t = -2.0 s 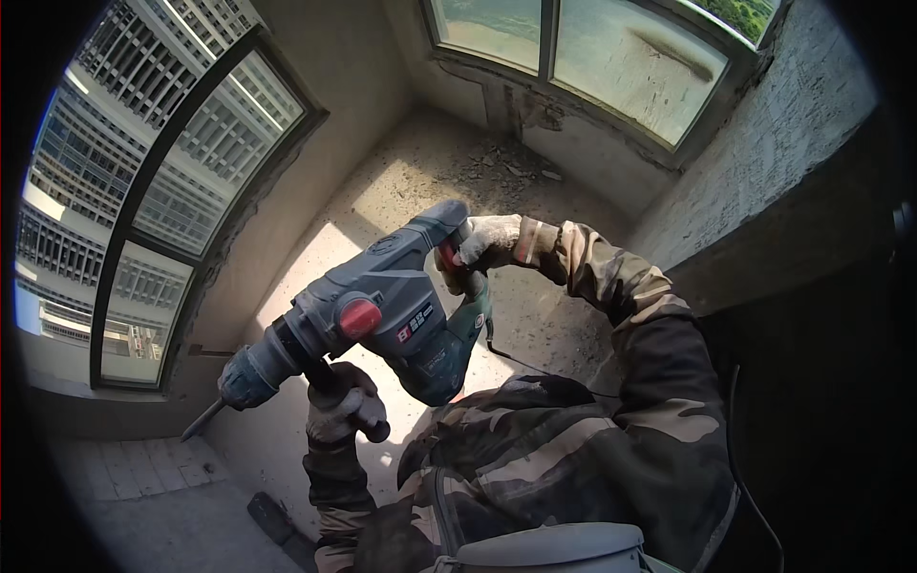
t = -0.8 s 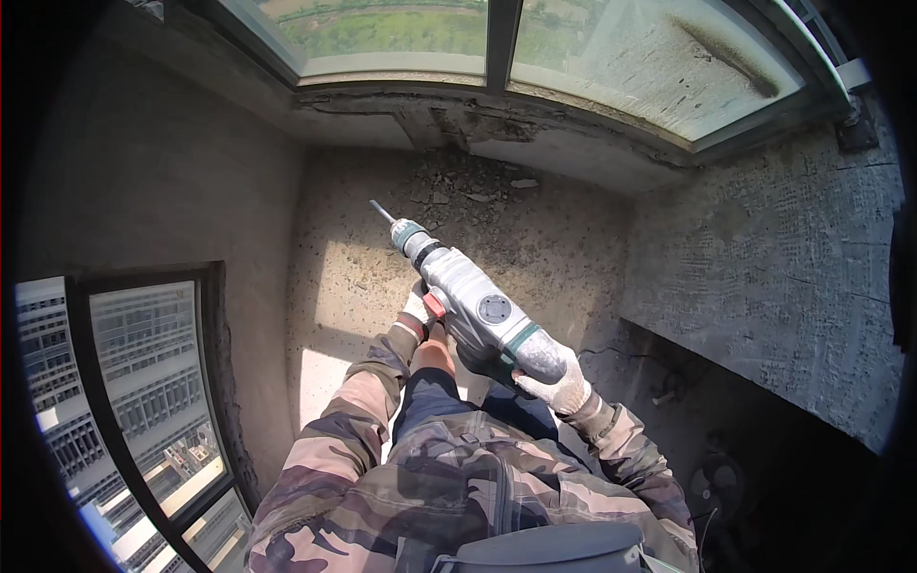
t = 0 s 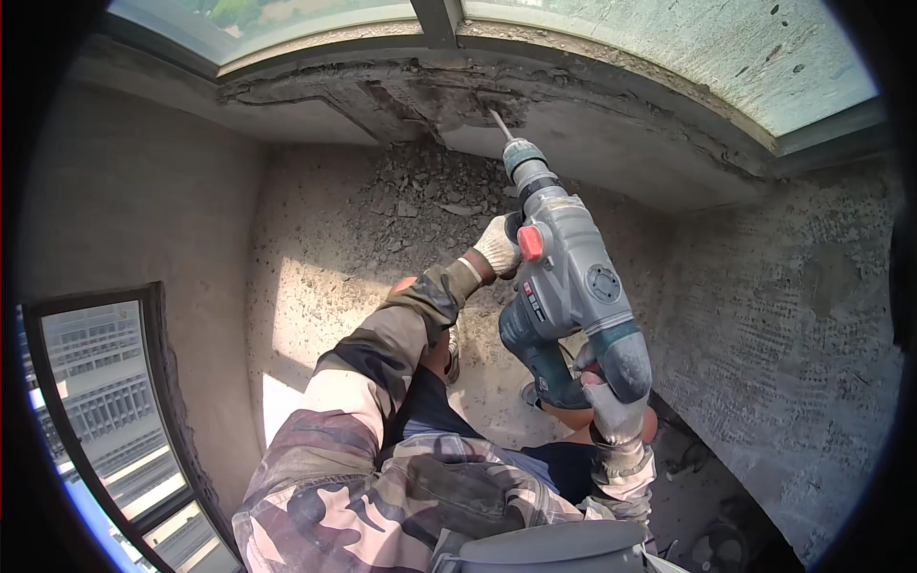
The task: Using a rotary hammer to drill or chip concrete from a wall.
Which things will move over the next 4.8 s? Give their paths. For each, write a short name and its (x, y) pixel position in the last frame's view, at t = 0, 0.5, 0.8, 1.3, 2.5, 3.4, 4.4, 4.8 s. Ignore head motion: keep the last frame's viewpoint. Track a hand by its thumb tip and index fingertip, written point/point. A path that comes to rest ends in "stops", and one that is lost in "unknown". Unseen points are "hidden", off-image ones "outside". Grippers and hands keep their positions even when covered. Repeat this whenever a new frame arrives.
grey and teal rotary hammer: (573, 272) (544, 229) (519, 222) (560, 222) (590, 218) (582, 240) (562, 214) (570, 219)
left hand: (540, 241)/(539, 229) (516, 178)/(529, 172) (522, 177)/(540, 178) (532, 173)/(547, 175) (543, 187)/(536, 182) (553, 207)/(547, 202) (528, 159)/(547, 159) (541, 171)/(554, 172)
right hand: (585, 380)/(589, 362) (524, 329)/(537, 312) (502, 318)/(511, 296) (551, 314)/(571, 299) (628, 271)/(627, 244) (608, 309)/(611, 280) (572, 301)/(578, 285) (585, 300)/(585, 286)

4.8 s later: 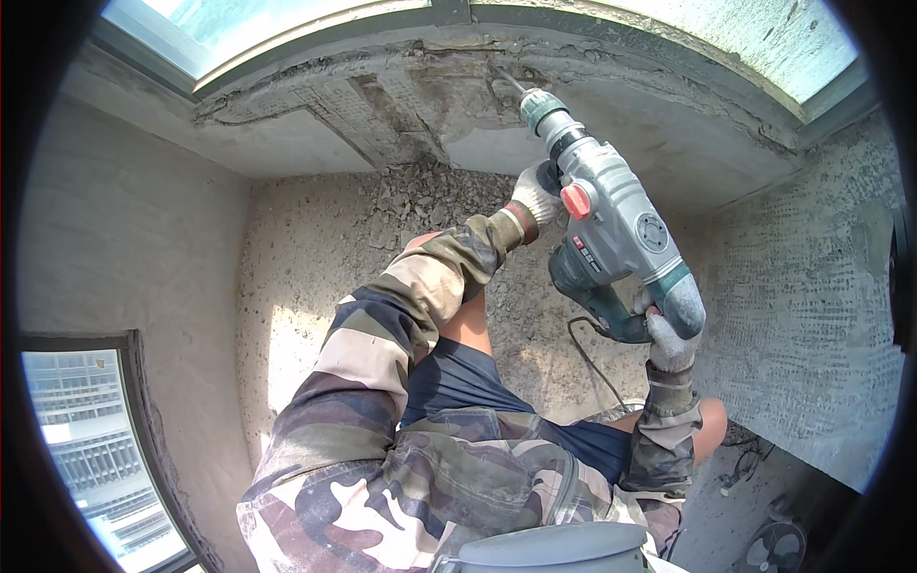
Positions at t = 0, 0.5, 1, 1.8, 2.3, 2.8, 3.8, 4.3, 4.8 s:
grey and teal rotary hammer: (613, 221) (594, 216) (576, 218) (616, 201) (586, 226) (588, 205) (630, 206) (640, 175) (581, 197)
left hand: (567, 170)/(579, 171) (543, 158)/(563, 157) (523, 160)/(539, 157) (564, 178)/(555, 172) (540, 162)/(561, 160) (554, 158)/(573, 158) (582, 192)/(570, 191) (576, 175)/(565, 181) (544, 200)/(551, 179)
right hand: (651, 316)/(648, 298) (623, 322)/(635, 294) (609, 318)/(611, 290) (664, 272)/(659, 249) (612, 341)/(627, 314) (626, 323)/(634, 299) (703, 294)/(690, 254) (733, 218)/(703, 198) (622, 301)/(623, 271)

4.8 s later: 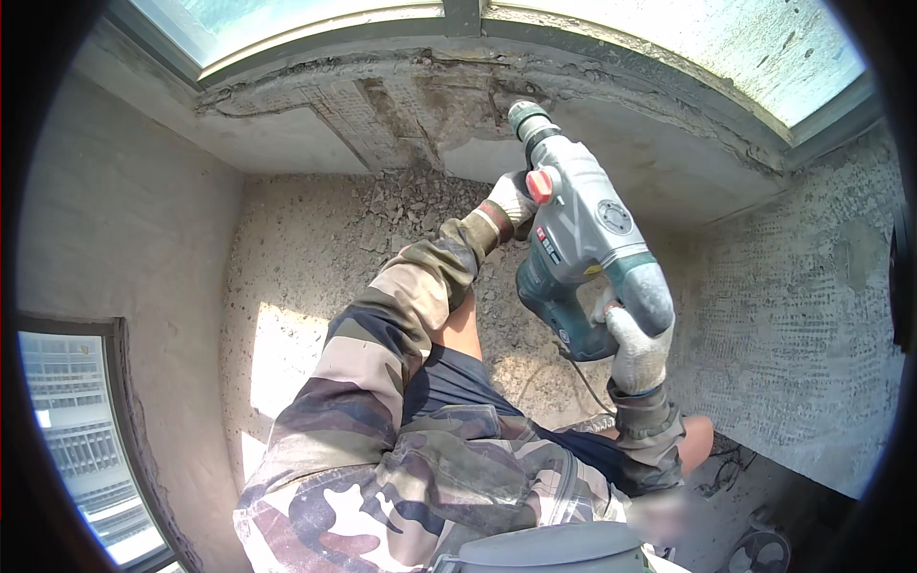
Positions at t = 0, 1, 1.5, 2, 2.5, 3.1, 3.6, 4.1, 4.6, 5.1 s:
grey and teal rotary hammer: (580, 215) (629, 223) (618, 200) (625, 204) (624, 199) (629, 219) (639, 198) (645, 189) (629, 199) (630, 218)
left hand: (544, 216)/(552, 197) (593, 208)/(583, 202) (584, 193)/(582, 190) (559, 219)/(575, 198) (572, 201)/(565, 196) (596, 203)/(590, 200) (604, 191)/(603, 186) (605, 189)/(595, 197) (598, 187)/(596, 189) (600, 200)/(602, 193)
right hand: (614, 312)/(617, 285) (685, 329)/(684, 291) (671, 298)/(672, 267) (682, 281)/(673, 250) (689, 273)/(673, 243) (671, 322)/(679, 289) (687, 277)/(682, 246) (720, 252)/(705, 222) (682, 286)/(680, 255) (659, 324)/(683, 294)

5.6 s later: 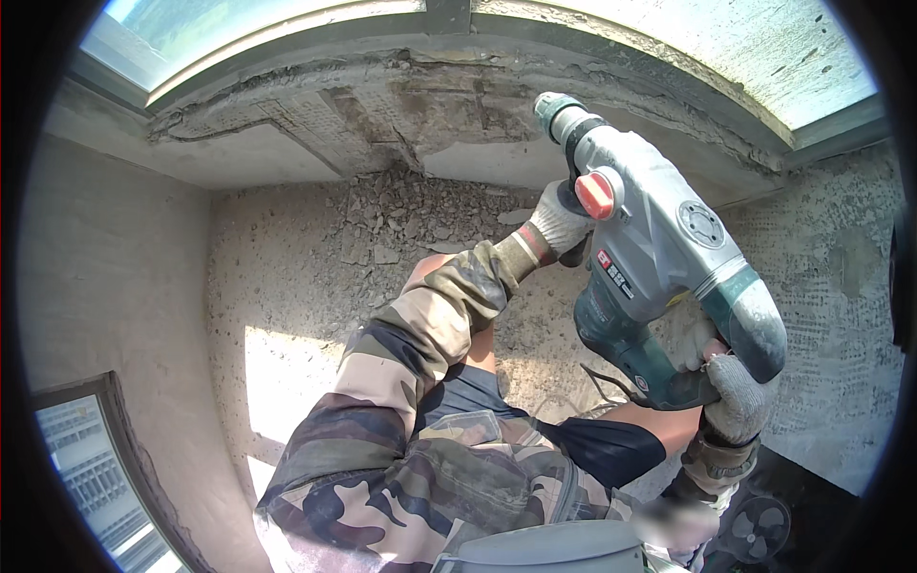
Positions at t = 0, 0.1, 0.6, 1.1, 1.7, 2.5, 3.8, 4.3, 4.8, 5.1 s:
grey and teal rotary hammer: (651, 229) (649, 215) (656, 221) (668, 209) (596, 261) (649, 240) (583, 233) (618, 243) (615, 232) (613, 231)
left hand: (606, 203)/(600, 188) (601, 180)/(610, 182) (606, 202)/(596, 187) (606, 192)/(598, 205) (554, 211)/(572, 201) (604, 217)/(593, 205) (555, 184)/(572, 177) (574, 213)/(567, 206) (561, 196)/(551, 190) (563, 210)/(556, 196)
right hand: (703, 353)/(724, 305) (706, 350)/(729, 302) (726, 334)/(721, 286) (749, 285)/(730, 250) (620, 400)/(637, 361) (711, 340)/(707, 292) (614, 370)/(633, 321) (656, 343)/(657, 316) (667, 303)/(661, 277) (665, 309)/(660, 280)

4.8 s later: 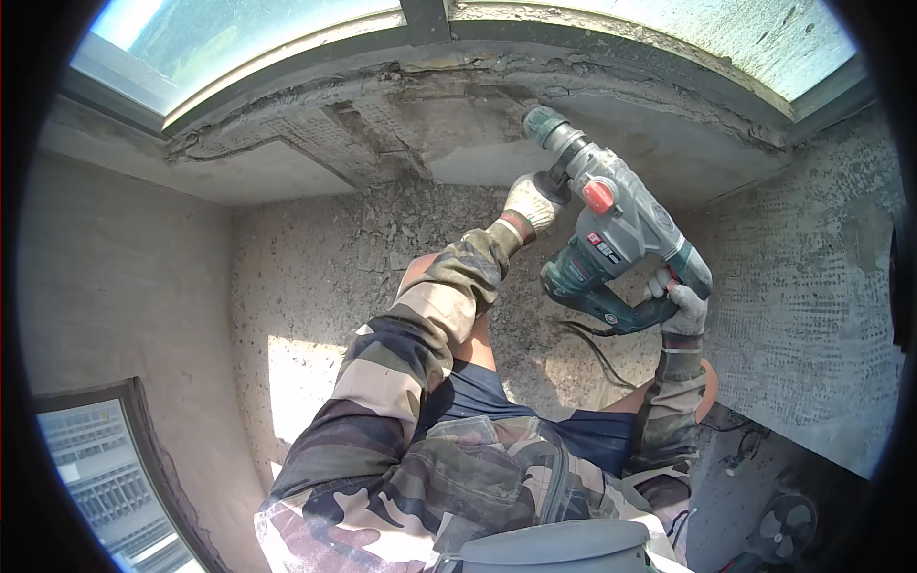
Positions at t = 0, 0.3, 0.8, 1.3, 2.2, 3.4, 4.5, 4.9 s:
grey and teal rotary hammer: (620, 221) (618, 219) (615, 213) (615, 222) (598, 212) (600, 215) (617, 195) (635, 205)
left hand: (567, 190)/(559, 186) (569, 203)/(562, 190) (561, 199)/(551, 193) (557, 197)/(546, 196) (538, 207)/(532, 191) (542, 224)/(558, 195) (565, 198)/(564, 184) (602, 197)/(594, 192)
right hand: (675, 288)/(669, 263) (672, 294)/(667, 265) (674, 278)/(669, 255) (677, 291)/(669, 262) (665, 276)/(655, 251) (657, 305)/(650, 274) (690, 273)/(681, 246) (708, 306)/(705, 275)

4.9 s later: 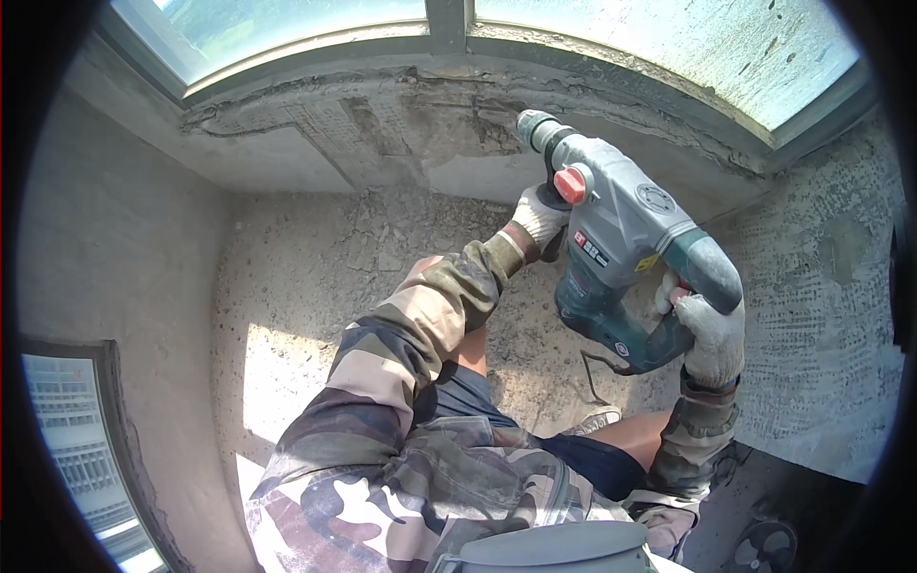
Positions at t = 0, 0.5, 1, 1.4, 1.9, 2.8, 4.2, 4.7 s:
grey and teal rotary hammer: (616, 215) (590, 236) (586, 271) (545, 264) (567, 270) (608, 253) (595, 269) (599, 228)
left hand: (587, 211)/(579, 208) (552, 220)/(554, 211) (556, 216)/(574, 212) (539, 201)/(560, 202) (540, 205)/(561, 206) (578, 222)/(566, 220) (553, 210)/(570, 210) (574, 215)/(594, 195)
right hand: (681, 299)/(678, 274) (614, 335)/(627, 309) (560, 400)/(589, 366) (502, 380)/(529, 353) (546, 392)/(560, 373) (645, 342)/(641, 314) (583, 396)/(612, 358) (572, 359)/(615, 301)

